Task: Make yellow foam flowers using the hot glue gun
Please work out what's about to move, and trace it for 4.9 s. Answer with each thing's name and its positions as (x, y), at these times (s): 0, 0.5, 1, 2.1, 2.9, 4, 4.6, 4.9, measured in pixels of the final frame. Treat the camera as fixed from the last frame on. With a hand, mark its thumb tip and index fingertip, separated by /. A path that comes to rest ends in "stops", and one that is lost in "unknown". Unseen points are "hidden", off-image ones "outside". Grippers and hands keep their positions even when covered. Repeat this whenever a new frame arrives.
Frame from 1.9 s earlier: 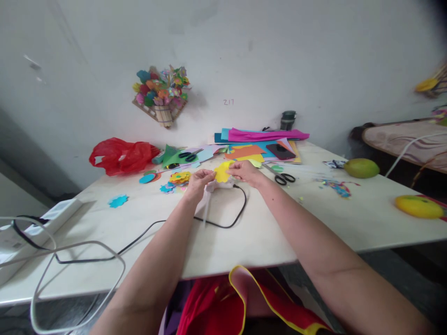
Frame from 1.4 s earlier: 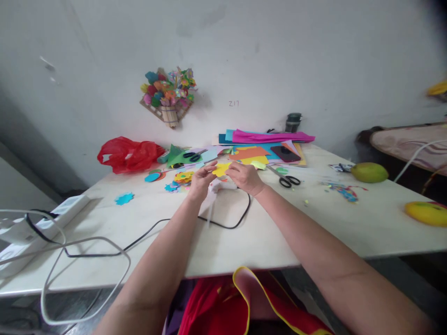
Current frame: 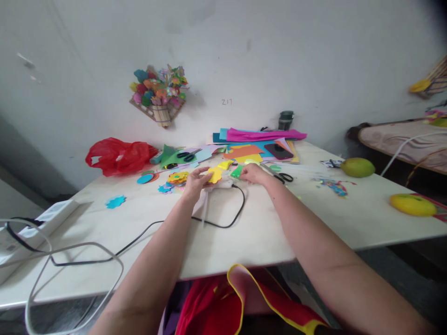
yellow foam flower: (214, 175) (210, 172) (212, 172) (210, 171) (210, 172) (208, 173) (205, 171) (205, 171)
white hot glue gun: (216, 186) (216, 186) (216, 186) (216, 186) (216, 186) (216, 186) (214, 183) (230, 165)
green foam scrap: (237, 172) (237, 172) (249, 174) stops
left hand: (214, 173)/(209, 170) (208, 168)/(208, 173) (210, 170)/(208, 173) (207, 169)/(204, 172) (206, 169)/(205, 171) (203, 169)/(203, 173) stops
right hand: (239, 179)/(242, 182) (239, 179)/(239, 179) (252, 168)/(253, 168) (239, 171)/(242, 174) (238, 173)/(240, 176) (234, 170)/(236, 172) (224, 185)/(220, 179) (230, 172)/(233, 170)

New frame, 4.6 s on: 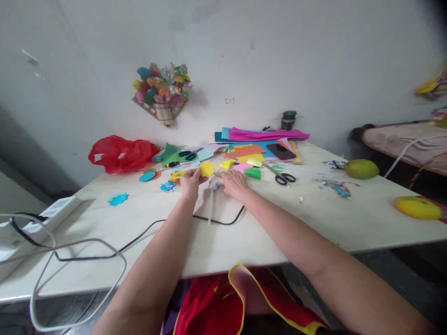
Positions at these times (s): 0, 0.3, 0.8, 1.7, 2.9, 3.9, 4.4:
yellow foam flower: (207, 169) (207, 170) (220, 172) (210, 170) (212, 174) stops
white hot glue gun: (216, 182) (232, 164) (233, 157) (242, 151) (233, 162) stops
left hand: (201, 167)/(201, 170) (202, 167)/(202, 170) (211, 169)/(209, 173) (210, 170)/(204, 172) (212, 175)/(208, 175) stops
right hand: (226, 184)/(222, 178) (232, 172)/(235, 169) (226, 170)/(231, 167) (232, 160)/(238, 162) (231, 172)/(237, 175) stops

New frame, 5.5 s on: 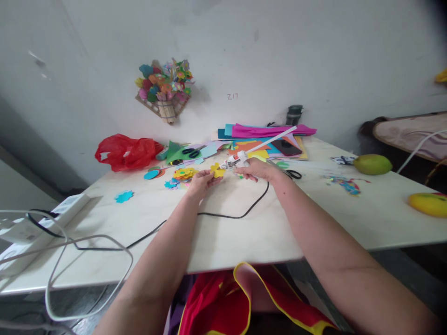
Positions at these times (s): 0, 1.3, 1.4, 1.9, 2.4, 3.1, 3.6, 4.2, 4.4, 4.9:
yellow foam flower: (217, 171) (216, 170) (216, 170) (216, 170) (216, 169) (210, 162) (211, 161) (216, 164) stops
white hot glue gun: (236, 161) (235, 161) (235, 161) (236, 160) (242, 154) (237, 161) (221, 177) (226, 179) stops
left hand: (215, 173)/(213, 173) (215, 172)/(213, 172) (214, 172)/(214, 172) (214, 172)/(213, 172) (213, 172)/(213, 172) (208, 166)/(207, 165) (209, 166)/(209, 166) (212, 168)/(211, 168) stops
right hand: (234, 172)/(244, 175) (233, 171)/(244, 175) (234, 172)/(244, 175) (234, 172)/(245, 174) (236, 164)/(244, 170) (237, 169)/(240, 165) (228, 182)/(223, 172) (252, 172)/(255, 176) (263, 164)/(261, 165) (256, 174)/(255, 166)

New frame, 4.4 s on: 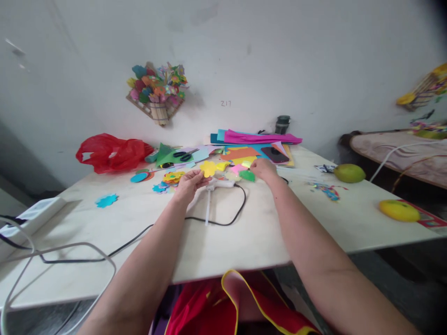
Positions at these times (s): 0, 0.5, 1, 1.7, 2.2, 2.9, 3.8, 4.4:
yellow foam flower: (208, 169) (210, 170) (210, 170) (209, 170) (198, 162) (210, 172) (212, 173) (214, 176)
green foam scrap: (247, 175) (244, 174) (249, 163) hidden hidden hidden hidden (252, 176)
left hand: (204, 173)/(203, 173) (206, 175)/(204, 174) (206, 175)/(204, 174) (205, 174)/(203, 174) (196, 167)/(194, 167) (206, 174)/(204, 175) (209, 176)/(206, 176) (212, 177)/(212, 178)
right hand: (254, 170)/(251, 171) (247, 179)/(246, 172) (248, 168)/(250, 161) (236, 174)/(240, 170) (231, 174)/(232, 171) (233, 177)/(231, 179) (226, 168)/(226, 168) (218, 173)/(216, 173)

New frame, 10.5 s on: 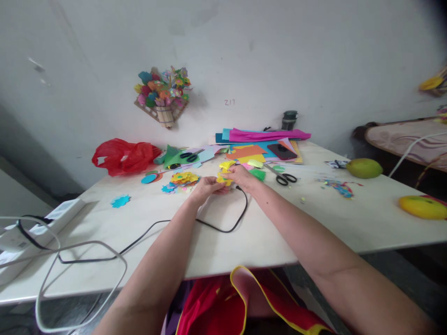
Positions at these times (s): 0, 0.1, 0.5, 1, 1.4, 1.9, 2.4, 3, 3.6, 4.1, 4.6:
left hand: (227, 183)/(226, 186) (226, 182)/(226, 185) (226, 181)/(226, 184) (220, 176)/(220, 181) stops
right hand: (220, 175)/(229, 177) (220, 172)/(228, 177) (218, 177)/(223, 178) (221, 171)/(231, 176) (221, 170)/(233, 175) (221, 172)/(226, 175) (223, 166)/(228, 174) (221, 171)/(227, 176) stops

